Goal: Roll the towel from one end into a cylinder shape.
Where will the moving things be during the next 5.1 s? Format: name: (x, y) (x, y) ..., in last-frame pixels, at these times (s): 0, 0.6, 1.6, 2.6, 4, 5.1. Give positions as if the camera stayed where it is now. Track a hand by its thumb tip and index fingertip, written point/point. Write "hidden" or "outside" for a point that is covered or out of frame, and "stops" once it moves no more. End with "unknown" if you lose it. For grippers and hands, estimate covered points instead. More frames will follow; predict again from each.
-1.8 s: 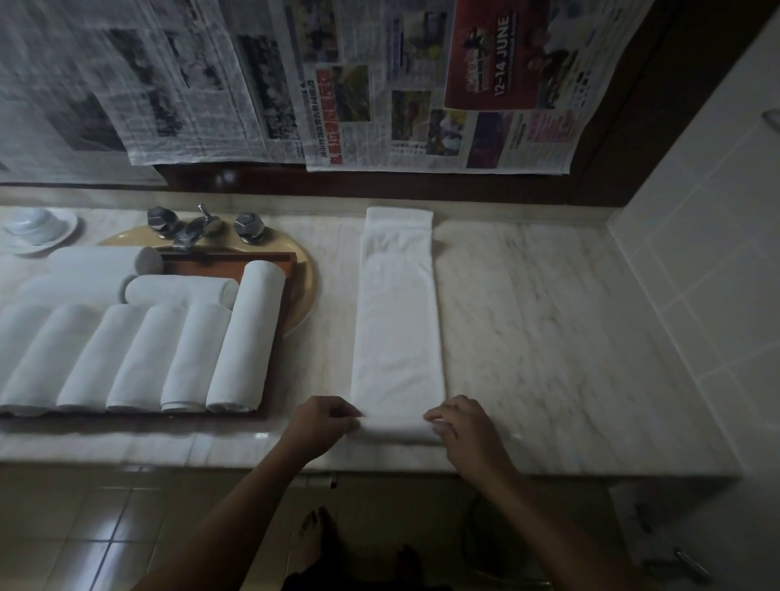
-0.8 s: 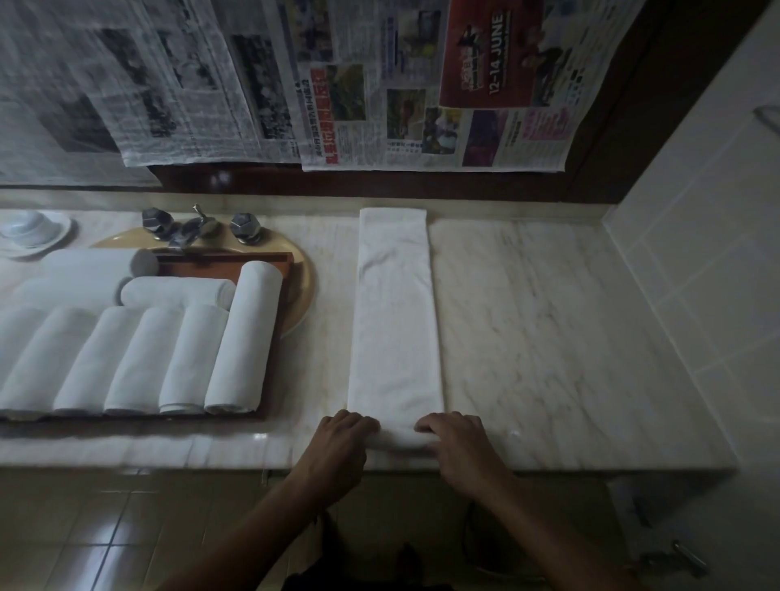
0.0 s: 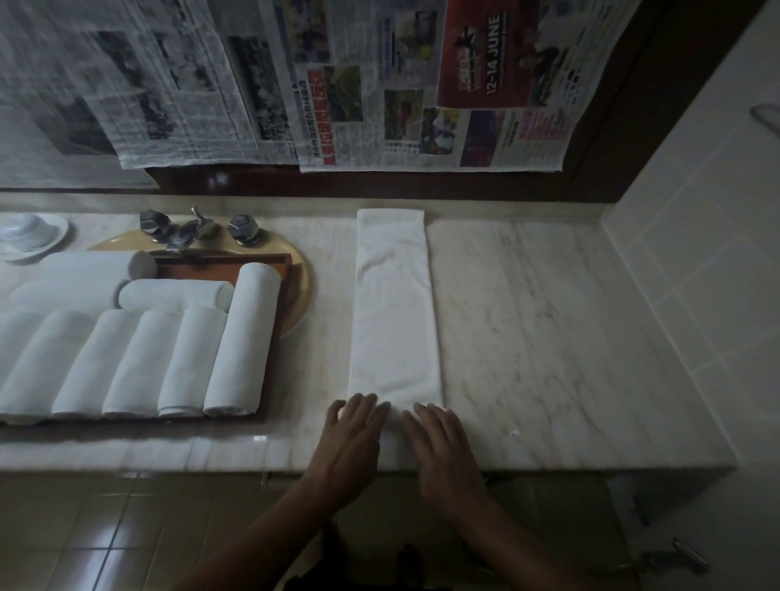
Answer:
white hand towel: (395, 331) (395, 344) (395, 341) (390, 355) (382, 361) (385, 379)
left hand: (374, 449)/(384, 411) (359, 452)/(373, 425) (372, 466)/(387, 418) (359, 433)/(367, 431) (363, 436)/(362, 439) (364, 478)/(368, 445)
right hand: (426, 451)/(410, 415) (430, 466)/(418, 429) (419, 457)/(404, 416) (420, 438)/(416, 432) (407, 444)/(406, 414) (398, 470)/(400, 440)

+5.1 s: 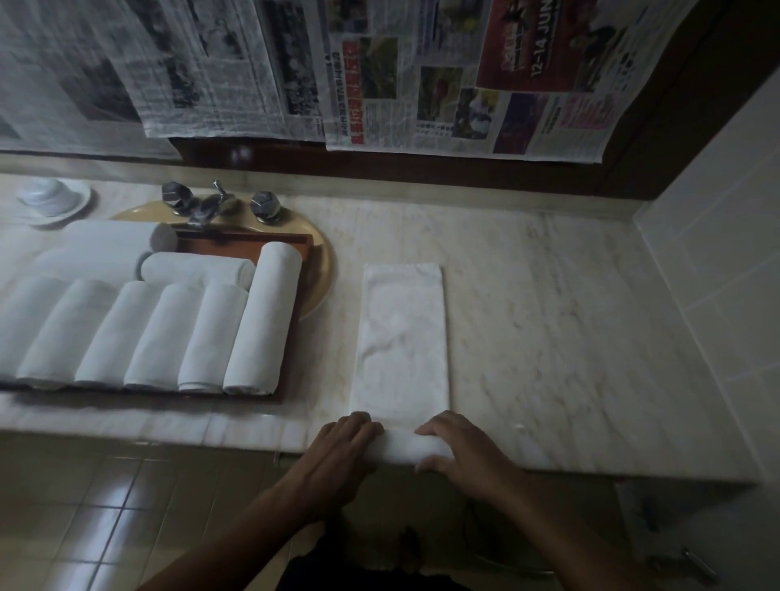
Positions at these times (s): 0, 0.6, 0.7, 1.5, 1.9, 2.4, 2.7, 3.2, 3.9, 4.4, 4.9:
white hand towel: (403, 368) (402, 356) (404, 356) (403, 367) (400, 363) (398, 361) (403, 367) (401, 374) (395, 360) (395, 350) (395, 387)
left hand: (378, 466)/(384, 433) (374, 437)/(390, 395) (381, 453)/(390, 398) (379, 441)/(387, 400) (366, 458)/(378, 416) (370, 446)/(380, 406) (366, 453)/(380, 411) (369, 461)/(372, 423) (366, 398)/(362, 396) (364, 425)/(382, 367) (368, 460)/(375, 407)
right hand: (413, 461)/(416, 430) (427, 446)/(413, 405) (426, 451)/(413, 403) (365, 297)/(368, 272) (418, 293)/(434, 278) (420, 456)/(416, 400) (451, 453)/(440, 401) (431, 461)/(431, 420) (435, 420)/(418, 401) (426, 427)/(412, 375) (428, 454)/(412, 403)

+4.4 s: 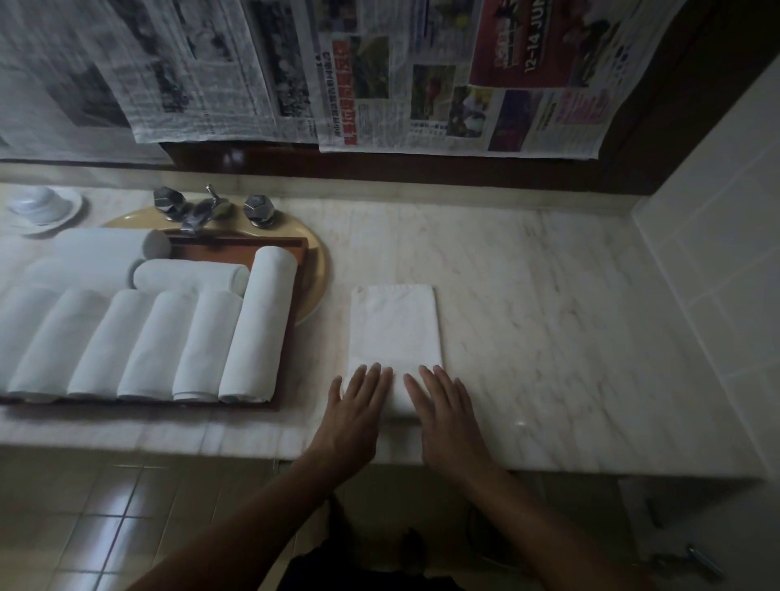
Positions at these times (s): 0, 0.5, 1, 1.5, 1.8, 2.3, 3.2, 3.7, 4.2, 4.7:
white hand towel: (395, 353) (395, 392) (395, 393) (396, 400) (396, 386) (395, 372) (386, 414) (384, 396) (384, 401) (372, 412)
left hand: (365, 430)/(382, 371) (369, 467)/(375, 412) (364, 432)/(359, 397) (377, 453)/(367, 423) (374, 414)/(367, 401) (377, 431)/(381, 372) (379, 435)/(369, 407) (365, 391)/(350, 376) (375, 383)/(377, 390) (332, 402)/(343, 380)
right hand: (427, 432)/(412, 378) (430, 459)/(412, 408) (421, 461)/(414, 411) (419, 454)/(422, 416) (416, 423)/(413, 393) (407, 429)/(400, 367) (404, 455)/(396, 410) (396, 424)/(397, 362) (397, 435)/(398, 383) (411, 364)/(400, 373)

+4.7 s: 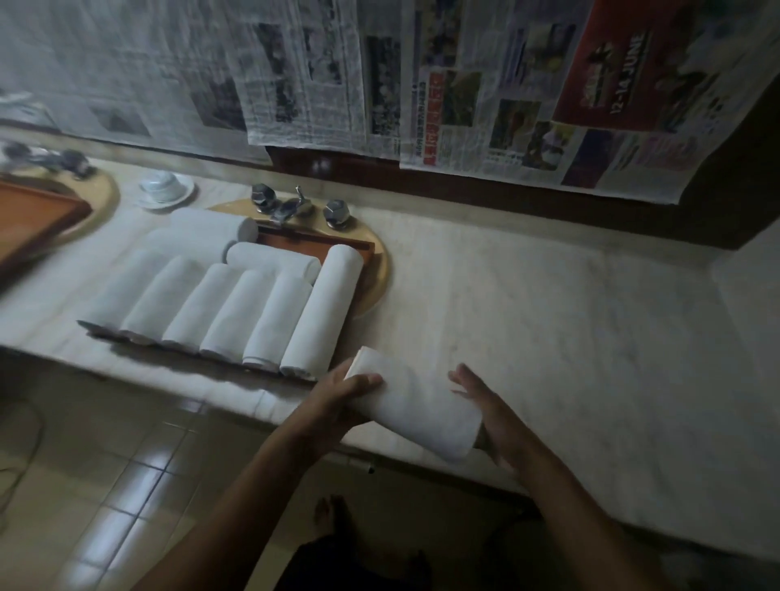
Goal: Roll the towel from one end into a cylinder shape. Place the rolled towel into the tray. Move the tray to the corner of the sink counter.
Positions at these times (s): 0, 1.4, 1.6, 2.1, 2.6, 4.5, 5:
white hand towel: (413, 403) (338, 265) (340, 269) (338, 271) outside stops
brown wooden tray of rolled towels: (236, 299) (236, 299) (236, 299) (236, 299) (231, 294) (549, 428) (635, 478)
left hand: (382, 382)/(391, 369) (160, 261)/(145, 244) (163, 265)/(152, 249) (161, 265)/(153, 249) (120, 251)/(144, 278) (470, 297)/(464, 312) (611, 352)/(577, 339)
right hand: (458, 364)/(442, 375) (277, 241)/(290, 222) (281, 232)/(291, 226) (286, 228)/(298, 237) (345, 288)/(360, 310) outside outside

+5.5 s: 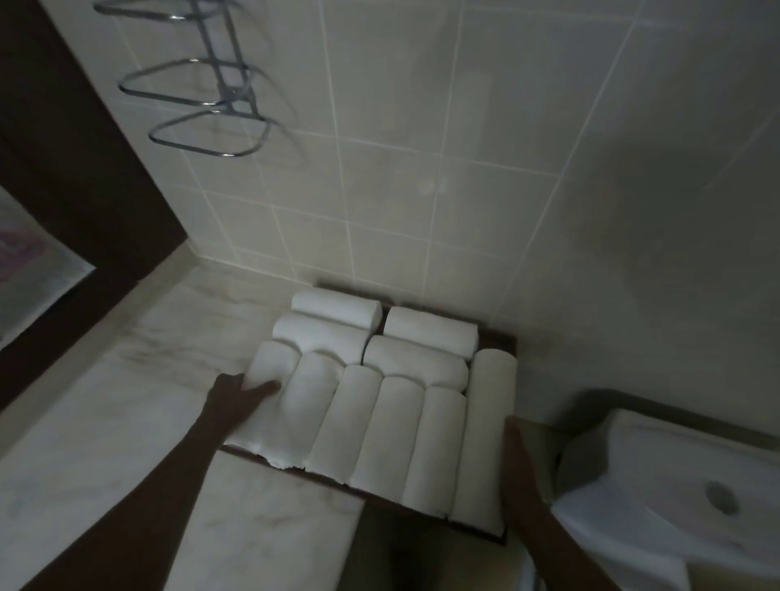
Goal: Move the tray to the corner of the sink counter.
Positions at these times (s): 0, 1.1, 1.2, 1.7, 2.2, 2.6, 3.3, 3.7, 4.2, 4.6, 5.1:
brown wooden tray of rolled towels: (378, 408) (335, 384) (321, 378) (266, 357) (263, 350) stops
left hand: (280, 382)/(259, 392) (335, 487)/(340, 475) (324, 479)/(333, 467) (248, 428)/(253, 425) (282, 422)/(252, 404) (312, 422)/(285, 402) (271, 420)/(244, 402) (226, 409)/(194, 390) (214, 393)/(184, 383) (186, 383)/(157, 377) (160, 371)/(133, 358)
right hand: (515, 414)/(500, 417) (421, 430)/(437, 411) (403, 423)/(420, 407) (336, 392)/(352, 386) (359, 359)/(335, 348) (350, 344)/(320, 337) (308, 354)/(286, 343) (262, 343)/(233, 331) (237, 334)/(217, 321) (216, 331)/(207, 323) (190, 325)/(173, 316)

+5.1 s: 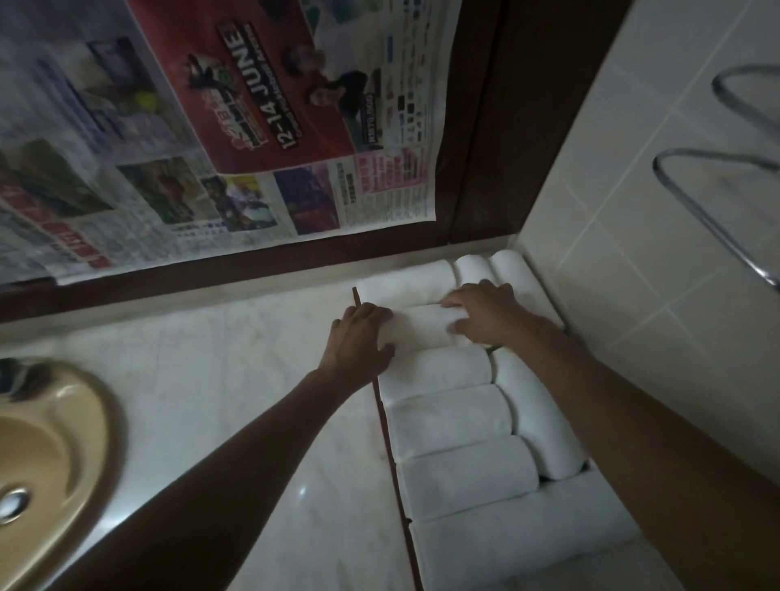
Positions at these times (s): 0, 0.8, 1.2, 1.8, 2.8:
left hand: (394, 343)/(389, 311) (379, 308)/(372, 274) (457, 281)/(453, 245) (502, 302)/(496, 264) (503, 321)/(495, 282)
right hand: (448, 322)/(443, 298) (441, 294)/(434, 260) (487, 341)/(511, 306) (551, 395)/(569, 374) (533, 440)/(542, 396)

